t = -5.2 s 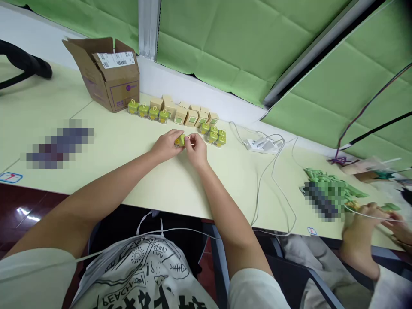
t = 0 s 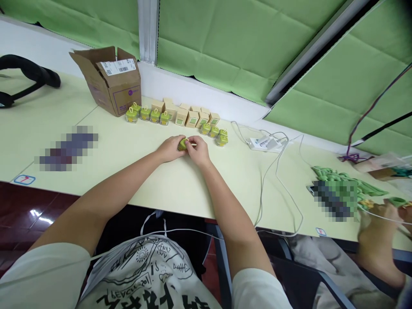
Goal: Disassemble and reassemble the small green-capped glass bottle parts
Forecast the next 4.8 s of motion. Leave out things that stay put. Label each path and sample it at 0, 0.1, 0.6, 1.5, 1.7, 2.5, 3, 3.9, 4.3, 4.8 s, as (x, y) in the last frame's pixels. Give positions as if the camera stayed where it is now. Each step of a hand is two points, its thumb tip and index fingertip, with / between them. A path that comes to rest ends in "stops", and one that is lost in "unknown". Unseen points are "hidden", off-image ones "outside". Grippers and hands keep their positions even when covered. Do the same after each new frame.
green bottle cap: (183, 143) (183, 143) (191, 139) (196, 138) (196, 135) (191, 137) (192, 138) (194, 140) (195, 137) (196, 137)
white round inner stopper: hidden hidden hidden (193, 142) (191, 139) (185, 136) (186, 136) (187, 136) (178, 125) (173, 126)
left hand: (186, 151)/(187, 143) (186, 151)/(188, 143) (187, 152)/(187, 142) (187, 147)/(185, 129) (190, 148)/(193, 133) (190, 138)/(190, 131) (192, 137)/(190, 137) (192, 136)/(190, 137) (183, 124)/(181, 128) (177, 130)/(174, 122)
right hand: (185, 140)/(186, 142) (185, 140)/(186, 142) (196, 133)/(196, 136) (193, 137)/(197, 137) (190, 136)/(194, 134) (187, 142)/(191, 132) (188, 144)/(189, 132) (188, 143)/(192, 133) (192, 140)/(195, 130) (192, 138)/(195, 133)

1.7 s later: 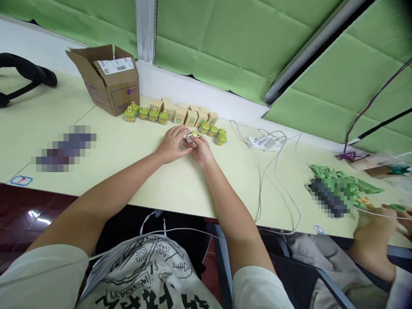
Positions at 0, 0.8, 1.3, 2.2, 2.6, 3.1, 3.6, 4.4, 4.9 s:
green bottle cap: (195, 135) (190, 136) (191, 137) (192, 139) (194, 136) (195, 136) (195, 137) (196, 139) (197, 143)
white round inner stopper: (189, 138) (183, 135) (185, 135) (186, 135) (177, 124) (172, 125) (184, 133) (190, 139) (190, 141)
left hand: (189, 147)/(191, 132) (188, 137)/(188, 130) (191, 136)/(189, 137) (191, 135)/(189, 137) (182, 123)/(180, 127) (176, 129)/(173, 122) (184, 140)/(188, 127) (187, 147)/(196, 134) (186, 148)/(196, 135)
right hand: (189, 135)/(193, 134) (186, 142)/(189, 131) (187, 143)/(188, 131) (187, 143)/(191, 133) (191, 139)/(194, 130) (191, 138)/(194, 132) (190, 138)/(194, 133) (190, 140)/(195, 135) (187, 147)/(192, 142)

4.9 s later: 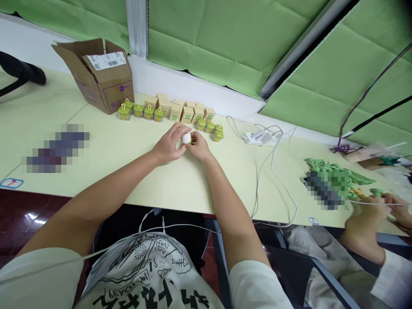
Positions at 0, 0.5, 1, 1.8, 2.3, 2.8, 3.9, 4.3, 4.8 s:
green bottle cap: (193, 140) (188, 139) (184, 140) (185, 141) (185, 143) (185, 143) (184, 137) (182, 138) (181, 139)
white round inner stopper: (186, 138) (180, 143) (178, 146) stops
left hand: (182, 145)/(192, 132) (178, 149)/(187, 133) (175, 151)/(186, 137) (173, 151)/(184, 139) (172, 139)/(179, 130) (156, 127)/(158, 129) (178, 138)/(183, 140) (176, 139)/(180, 142) (175, 140)/(179, 142)
right hand: (184, 144)/(188, 138) (184, 144)/(186, 135) (182, 144)/(185, 137) (181, 145)/(184, 138) (191, 132)/(190, 133) (200, 137)/(197, 140) (178, 142)/(180, 126) (177, 144)/(178, 128) (177, 144)/(176, 127)

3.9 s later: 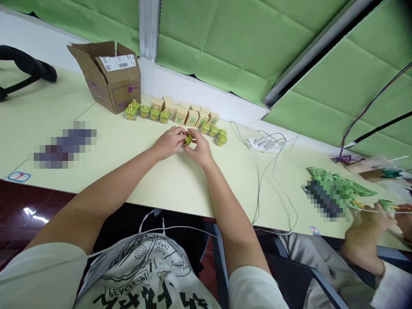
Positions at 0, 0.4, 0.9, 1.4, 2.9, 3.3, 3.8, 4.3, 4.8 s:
small yellow cap loop: hidden hidden hidden hidden (181, 132) (180, 133) (181, 136) (182, 138) (184, 140)
right hand: (182, 145)/(185, 129) (182, 147)/(183, 131) (181, 146)/(181, 129) (181, 147)/(182, 129) (190, 134)/(192, 130) (191, 134)/(192, 131) (190, 136)/(191, 133) (188, 135)/(188, 132) (189, 139)/(190, 132)

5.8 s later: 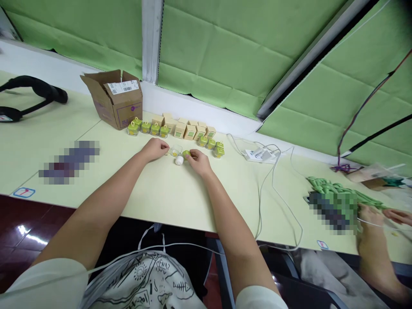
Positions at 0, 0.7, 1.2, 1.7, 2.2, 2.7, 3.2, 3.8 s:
white round inner stopper: (179, 160) (179, 160) (179, 160) (179, 160) (179, 160) (179, 160) (179, 160) (182, 153)
left hand: (167, 151)/(170, 151) (157, 135)/(159, 139) (159, 137)/(160, 140) (160, 138)/(161, 141) (161, 136)/(160, 143) (173, 143)/(168, 150) (182, 164)/(184, 159) (184, 157)/(186, 151)
right hand: (185, 155)/(187, 153) (206, 153)/(203, 152) (205, 153)/(202, 153) (203, 149)/(201, 150) (201, 150)/(198, 152) (201, 148)/(196, 152) (201, 148)/(195, 152) (197, 145)/(194, 150)

